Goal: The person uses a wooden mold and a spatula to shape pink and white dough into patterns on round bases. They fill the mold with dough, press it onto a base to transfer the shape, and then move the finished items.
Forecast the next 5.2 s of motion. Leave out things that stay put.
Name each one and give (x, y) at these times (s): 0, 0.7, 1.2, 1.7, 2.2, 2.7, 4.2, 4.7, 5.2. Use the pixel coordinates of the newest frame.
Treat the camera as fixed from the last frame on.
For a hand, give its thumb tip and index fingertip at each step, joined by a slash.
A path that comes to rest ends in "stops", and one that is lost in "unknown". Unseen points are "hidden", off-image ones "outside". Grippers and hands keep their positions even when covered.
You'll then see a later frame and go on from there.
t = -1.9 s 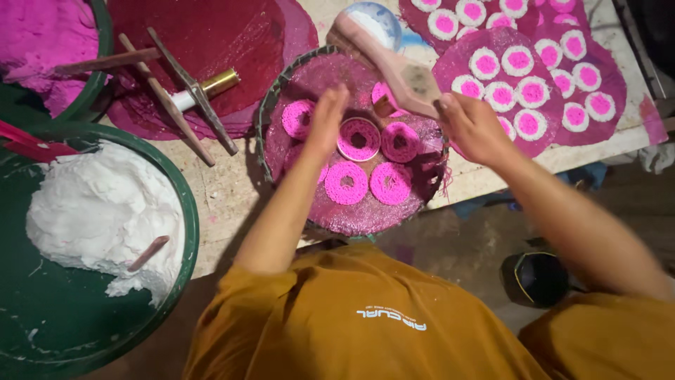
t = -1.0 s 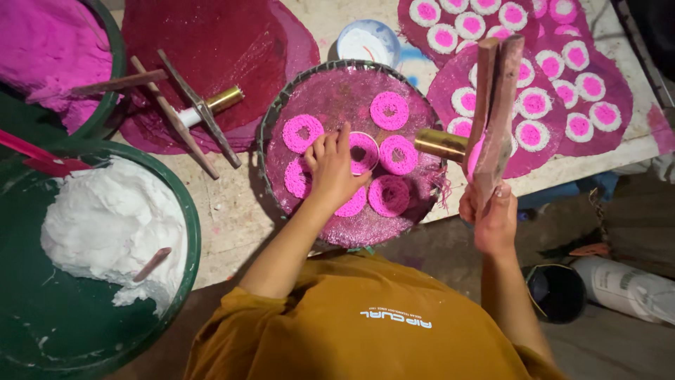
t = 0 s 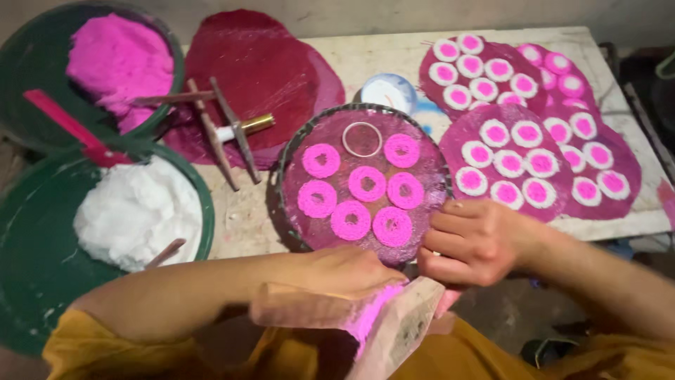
wooden press with brass nozzle, smeared with pink dough: (369, 317) (85, 305) (61, 290) (60, 294) (73, 277) (34, 263) (10, 236) outside outside
long flat wooden spatula: (174, 98) (174, 98) (174, 98) (174, 98) (174, 98) (174, 98) (65, 187) outside (5, 240)
left hand: (392, 296)/(398, 288) (63, 327)/(103, 298) (73, 322)/(88, 314) (70, 327)/(72, 331) (82, 307)/(93, 301) (66, 274)/(67, 266) (45, 235)/(1, 209) (14, 245)/(20, 233) outside
right hand: (423, 290)/(425, 254) (228, 234)/(228, 226) (28, 281)/outside (32, 294)/outside (70, 268)/(22, 274) (184, 123)/(180, 124) (82, 168)/(70, 170) (66, 218)/(26, 202) (97, 257)/(39, 235)

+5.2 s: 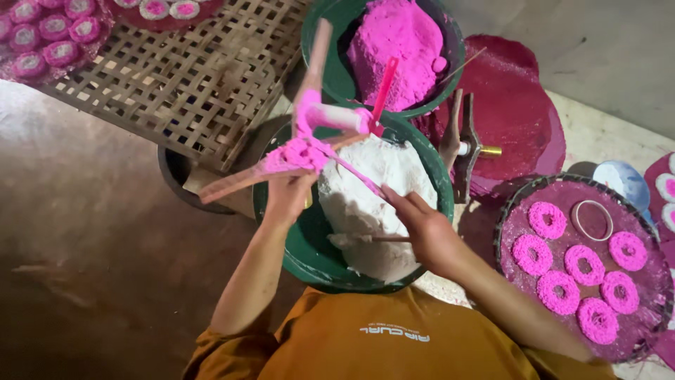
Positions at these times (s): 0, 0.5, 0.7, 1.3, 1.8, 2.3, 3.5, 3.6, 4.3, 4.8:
wooden press with brass nozzle, smeared with pink dough: (298, 151) (301, 148) (309, 148) (306, 147) (308, 157) (323, 191) (307, 147) (312, 145) (304, 175) (300, 168)
long flat wooden spatula: (361, 177) (363, 183) (355, 188) (354, 201) (394, 178) (427, 191) (370, 161) (360, 179) (425, 182) (415, 30)
left hand: (318, 167)/(318, 161) (318, 156)/(302, 124) (320, 165)/(295, 123) (312, 160)/(297, 122) (307, 160)/(296, 131) (335, 210)/(326, 173) (316, 158)/(297, 122) (316, 153)/(295, 115) (310, 189)/(311, 159) (311, 208)/(317, 184)
right hand: (405, 223)/(386, 186) (391, 221)/(380, 190) (376, 221)/(365, 190) (383, 231)/(372, 203) (412, 213)/(402, 189) (389, 218)/(366, 197) (385, 197)/(378, 174) (372, 201)/(366, 178) (379, 202)/(362, 179) (422, 64)/(435, 5)

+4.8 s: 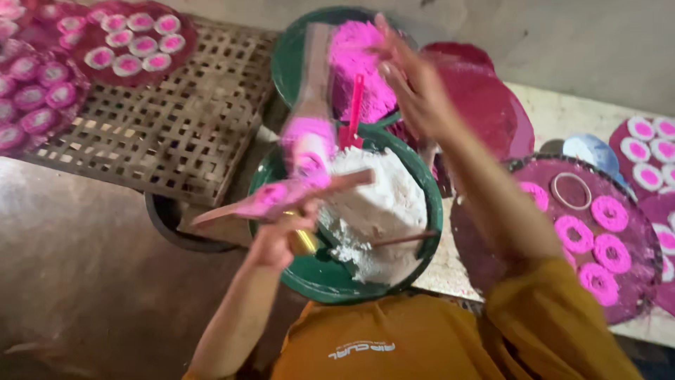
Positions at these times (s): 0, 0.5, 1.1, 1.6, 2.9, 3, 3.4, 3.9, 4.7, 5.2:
wooden press with brass nozzle, smeared with pink dough: (290, 190) (418, 257) (634, 279) outside (671, 256) (639, 262) outside (636, 216) (628, 212) outside
thin white ring mold: (571, 191) (571, 191) (571, 191) (571, 191) (571, 191) (571, 191) (571, 191) (571, 191) (571, 191) (549, 236)
round woven tray with magenta mesh: (570, 237) (570, 237) (570, 237) (570, 246) (662, 226) (669, 219) stops
long flat wooden spatula: (378, 53) (392, 81) (392, 81) (392, 81) (392, 81) (392, 81) (392, 81) hidden hidden hidden
left hand: (305, 226)/(308, 203) (424, 280)/(424, 256) (587, 364)/(627, 360) (547, 169)/(542, 162) (616, 208)/(609, 184) (606, 161)/(653, 173) (617, 173)/(635, 161) (567, 151)/(579, 151) (561, 144)/(580, 149) (593, 224)/(580, 186)
right hand: (387, 80)/(389, 29) (523, 242)/(521, 192) outside outside outside/(661, 287) outside/(634, 299) outside outside/(666, 275) (661, 234)/(650, 266) outside

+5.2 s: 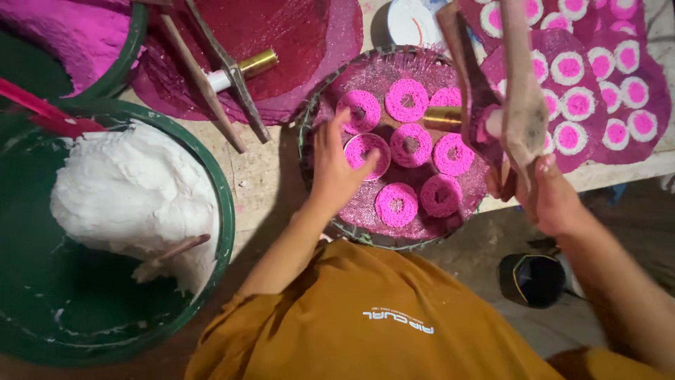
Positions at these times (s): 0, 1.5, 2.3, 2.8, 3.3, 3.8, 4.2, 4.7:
wooden press with brass nozzle, smeared with pink dough: (501, 125) (536, 173) (558, 186) (556, 183) (546, 190) (552, 195) (544, 190) (402, 203)
thin white ring mold: (367, 156) (317, 172) (317, 172) (317, 172) (317, 172) (270, 139) (356, 193) (358, 191)
pink dough ring: (397, 205) (397, 205) (422, 256) (202, 136) hidden hidden hidden hidden
left hand: (373, 152)/(346, 110) (306, 214)/(307, 198) (378, 222)/(391, 181) (197, 131)/(192, 98) (289, 168)/(280, 145) (279, 165)/(273, 163) (344, 224)/(354, 219) (290, 145)/(344, 121)
right hand: (546, 161)/(493, 158) (571, 235)/(515, 197) (579, 254)/(527, 215) (572, 247)/(523, 206) (563, 253)/(515, 217) (566, 262)/(519, 220) (562, 256)/(513, 213) (454, 210)/(433, 236)

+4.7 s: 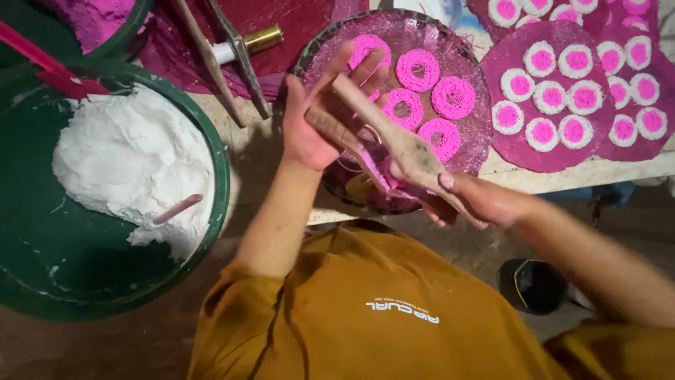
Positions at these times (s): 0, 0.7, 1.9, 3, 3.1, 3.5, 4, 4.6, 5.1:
wooden press with brass nozzle, smeared with pink dough: (399, 164) (378, 134) (493, 107) outside stops
wooden press with white plunger and brass nozzle: (228, 51) (228, 51) (228, 51) (205, 63) (202, 51) (284, 22) (384, 113) (377, 106) (380, 55)
thin white ring mold: (359, 148) (359, 148) (355, 148) (240, 203) (235, 204) (246, 198) (260, 191) stops
left hand: (291, 84)/(344, 64) (263, 81)/(286, 92) (368, 173)/(337, 113) (256, 214)/(231, 182) (250, 210)/(235, 183) (241, 182)/(214, 146) (247, 57)/(295, 51) (262, 53)/(295, 60) outside
right hand: (449, 168)/(428, 199) (404, 138)/(412, 154) (543, 138)/(488, 160) (206, 98)/(225, 51) (212, 92)/(229, 46) (315, 84)/(303, 97) (433, 115)/(430, 156) (413, 117)/(419, 137) (416, 66)/(423, 96)

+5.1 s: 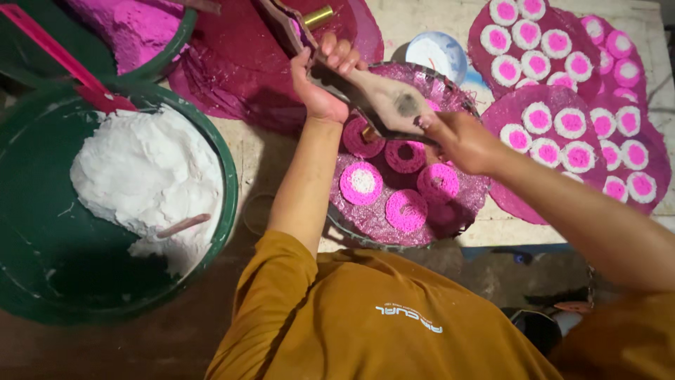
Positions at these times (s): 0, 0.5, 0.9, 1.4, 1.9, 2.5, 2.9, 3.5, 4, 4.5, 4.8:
wooden press with white plunger and brass nozzle: (393, 106) (397, 81) (422, 61) (428, 78) (448, 120) (457, 156) (459, 185) (501, 179) (502, 175) (505, 180) (545, 160)
left hand: (304, 47)/(324, 53) (308, 14)/(331, 24) (338, 3)/(355, 15) (346, 9)/(363, 23) (374, 58)/(387, 70) (379, 84)/(390, 99) (383, 116)/(394, 131) (424, 90)/(438, 108) (424, 93)/(433, 111) (430, 128)/(448, 152) (437, 168)/(438, 167)
right hand: (425, 118)/(428, 144) (428, 100)/(422, 127) (442, 86)/(441, 101) (443, 100)/(439, 106) (465, 141)/(466, 150) (477, 178)/(465, 189) (476, 206)/(471, 201) (516, 196)/(499, 213) (509, 189)/(506, 188) (523, 198)/(516, 212) (554, 189)/(532, 199)

